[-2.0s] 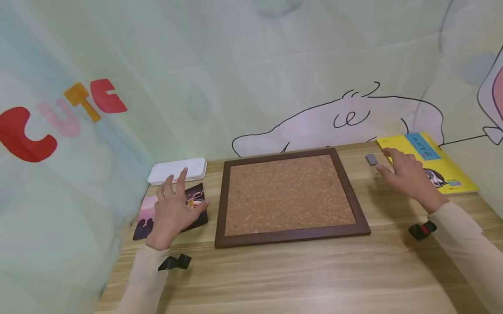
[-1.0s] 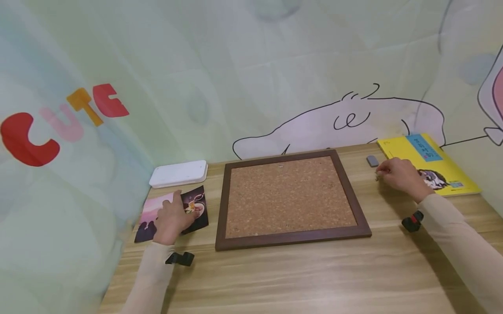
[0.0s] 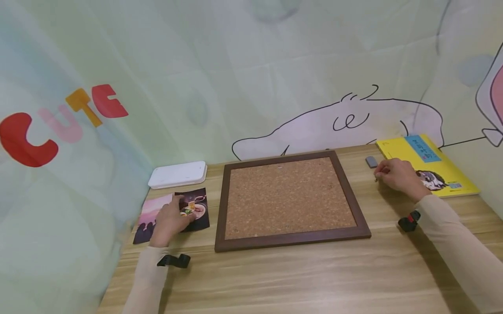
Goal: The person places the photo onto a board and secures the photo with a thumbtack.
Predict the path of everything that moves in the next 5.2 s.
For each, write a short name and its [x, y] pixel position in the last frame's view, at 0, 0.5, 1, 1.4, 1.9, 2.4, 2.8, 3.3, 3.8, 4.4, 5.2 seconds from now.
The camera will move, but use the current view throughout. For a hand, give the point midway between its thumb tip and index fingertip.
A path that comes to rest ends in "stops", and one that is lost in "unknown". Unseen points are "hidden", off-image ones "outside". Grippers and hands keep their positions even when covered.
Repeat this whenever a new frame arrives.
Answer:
dark ramen bowl photo: [193, 210] [191, 206] [204, 197] [218, 190] [236, 186] [246, 191] [251, 197] stops
small thumbtack: [375, 174] [373, 172] [358, 168] [339, 171] [324, 172] [307, 173] [295, 174] [285, 177] [277, 176] [265, 175] [253, 179]
left hand: [181, 205] [175, 201] [188, 192] [201, 185] [218, 182] [227, 186] [233, 191] stops
right hand: [365, 174] [363, 171] [346, 168] [329, 170] [314, 173] [298, 173] [286, 175] [277, 178] [269, 177] [256, 176] [245, 179]

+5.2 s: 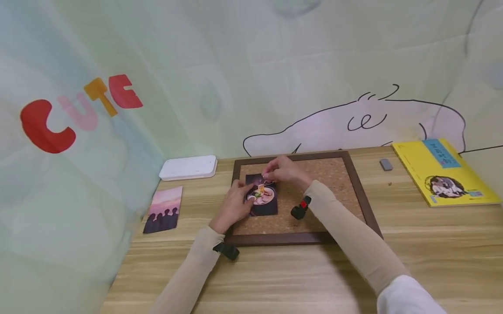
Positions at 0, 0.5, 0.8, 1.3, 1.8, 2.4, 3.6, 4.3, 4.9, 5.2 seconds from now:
left hand: [245, 191] [245, 191] [245, 191] [245, 191] [245, 191] [245, 191] [243, 189] [224, 180] [200, 184] [191, 188]
right hand: [255, 175] [253, 178] [252, 179] [252, 179] [254, 177] [253, 178] [260, 171] [298, 168] [328, 169] [337, 170]

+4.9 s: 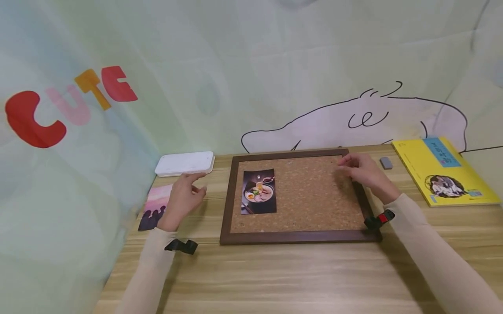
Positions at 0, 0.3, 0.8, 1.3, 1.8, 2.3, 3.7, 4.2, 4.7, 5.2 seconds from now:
pink sunset silhouette photo: [156, 207] [156, 207] [156, 207] [163, 205] [162, 206] [163, 206] [174, 201] [183, 198] [198, 191] [215, 188]
small thumbtack: [390, 182] [390, 182] [390, 182] [390, 182] [390, 182] [387, 181] [386, 171] [384, 169] [383, 166] [379, 168]
left hand: [197, 181] [188, 185] [170, 192] [157, 196] [151, 201] [151, 204] [158, 201] [161, 199] [176, 189] [191, 186]
right hand: [328, 166] [337, 168] [354, 168] [371, 170] [379, 178] [376, 179] [374, 170] [373, 169] [370, 166] [366, 167]

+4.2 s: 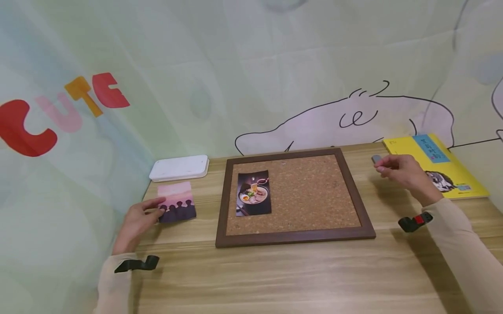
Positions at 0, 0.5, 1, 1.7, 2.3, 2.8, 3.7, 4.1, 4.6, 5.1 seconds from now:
pink sunset silhouette photo: [177, 201] [190, 194] [207, 190] [227, 182] [244, 180] [259, 181] [283, 183] [293, 184] [302, 184] [309, 182]
small thumbtack: [375, 167] [373, 164] [369, 166] [364, 170] [357, 171] [356, 168] [348, 161] [345, 160] [344, 161] [340, 161]
left hand: [156, 204] [171, 193] [186, 190] [207, 184] [222, 182] [237, 181] [259, 185] [268, 187] [276, 187] [283, 186]
right hand: [365, 167] [362, 164] [358, 165] [352, 169] [344, 170] [344, 166] [336, 160] [333, 160] stops

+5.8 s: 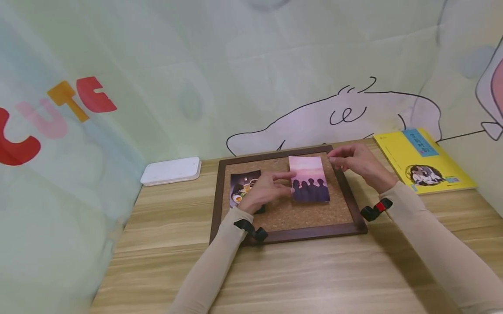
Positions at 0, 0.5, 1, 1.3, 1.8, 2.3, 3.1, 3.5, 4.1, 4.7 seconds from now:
small thumbtack: [329, 157] [328, 157] [328, 158] [323, 161] [315, 165] [309, 166] stops
right hand: [318, 157] [318, 157] [318, 158] [312, 160] [305, 164] [301, 166] stops

